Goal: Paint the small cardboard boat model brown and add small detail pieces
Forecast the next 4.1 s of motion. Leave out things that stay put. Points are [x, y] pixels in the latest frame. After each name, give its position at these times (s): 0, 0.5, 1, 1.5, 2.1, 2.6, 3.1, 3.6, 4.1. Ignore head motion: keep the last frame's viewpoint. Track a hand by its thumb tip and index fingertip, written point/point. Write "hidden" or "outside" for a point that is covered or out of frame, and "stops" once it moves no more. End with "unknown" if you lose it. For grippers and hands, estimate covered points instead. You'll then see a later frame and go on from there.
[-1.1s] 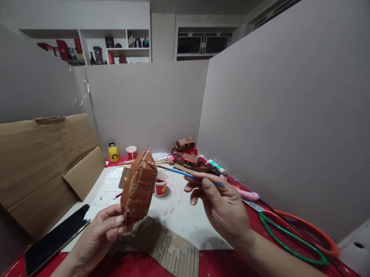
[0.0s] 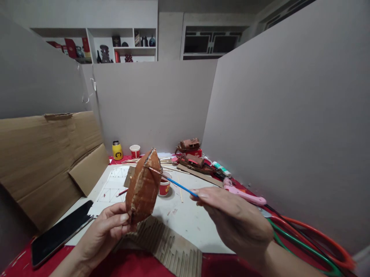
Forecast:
thin blue paintbrush: [188, 191] [200, 170] [197, 175] [197, 171] [199, 166] [200, 171] [190, 186] [191, 194] [175, 213]
right hand: [203, 206]/[199, 200] [214, 171]/[210, 169] [214, 173]/[208, 170] [213, 171]/[209, 168] [216, 168]/[213, 166] [217, 174]/[213, 170] [204, 192]/[203, 187] [202, 206]/[202, 198] [189, 222]/[179, 217]

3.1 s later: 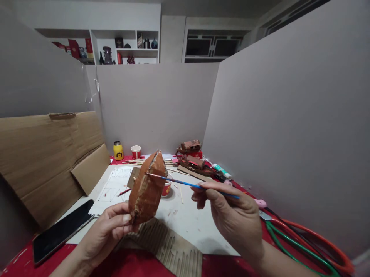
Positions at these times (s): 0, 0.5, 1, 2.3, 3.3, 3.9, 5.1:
thin blue paintbrush: [193, 185] [194, 194] [178, 212] [176, 195] [175, 198] [192, 185] [202, 175]
right hand: [207, 192]/[206, 187] [205, 205]/[206, 198] [191, 221]/[182, 215] [193, 194]/[188, 190] [189, 209]/[179, 202] [206, 190]/[202, 185] [215, 174]/[211, 171]

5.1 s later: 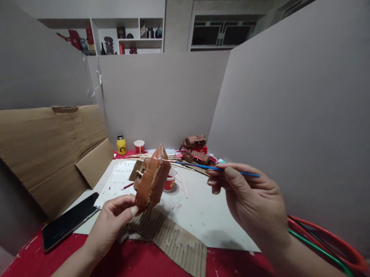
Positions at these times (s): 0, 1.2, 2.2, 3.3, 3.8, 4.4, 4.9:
thin blue paintbrush: [211, 168] [190, 178] [195, 173] [185, 200] [196, 177] [192, 170] [194, 164]
right hand: [225, 168]/[221, 165] [206, 182]/[201, 179] [209, 182]/[205, 178] [194, 208]/[190, 201] [212, 179]/[208, 175] [208, 172]/[204, 170] [210, 168]/[204, 166]

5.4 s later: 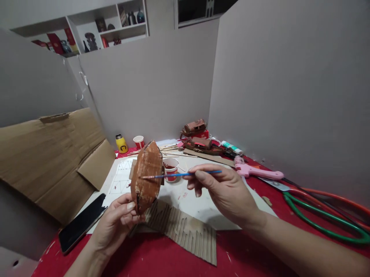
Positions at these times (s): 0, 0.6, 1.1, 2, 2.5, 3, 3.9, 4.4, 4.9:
brown cardboard boat model: [147, 176] [147, 176] [144, 178] [142, 177] [144, 180] [140, 178] [155, 177] [148, 175] [135, 170]
thin blue paintbrush: [181, 175] [183, 181] [204, 179] [190, 178] [194, 162] [201, 163] [200, 170] [205, 190] [218, 163]
left hand: [137, 204]/[139, 197] [136, 205]/[139, 198] [132, 211]/[135, 203] [133, 202]/[132, 198] [133, 206]/[131, 204] [127, 209]/[130, 200] [146, 209]/[147, 208] [142, 205]/[141, 201] [124, 201]/[126, 194]
right hand: [196, 174]/[190, 173] [194, 184]/[188, 182] [216, 193]/[203, 180] [208, 174]/[197, 174] [212, 162]/[203, 161] [221, 161]/[211, 160] [213, 178]/[205, 174] [223, 195]/[215, 189] [224, 166]/[222, 160]

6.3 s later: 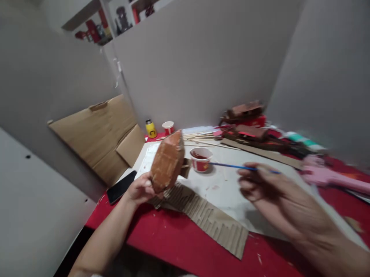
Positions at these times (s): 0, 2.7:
brown cardboard boat model: [168, 162] [182, 186]
thin blue paintbrush: [238, 168] [262, 162]
right hand: [258, 168]/[252, 168] [273, 159]/[268, 163]

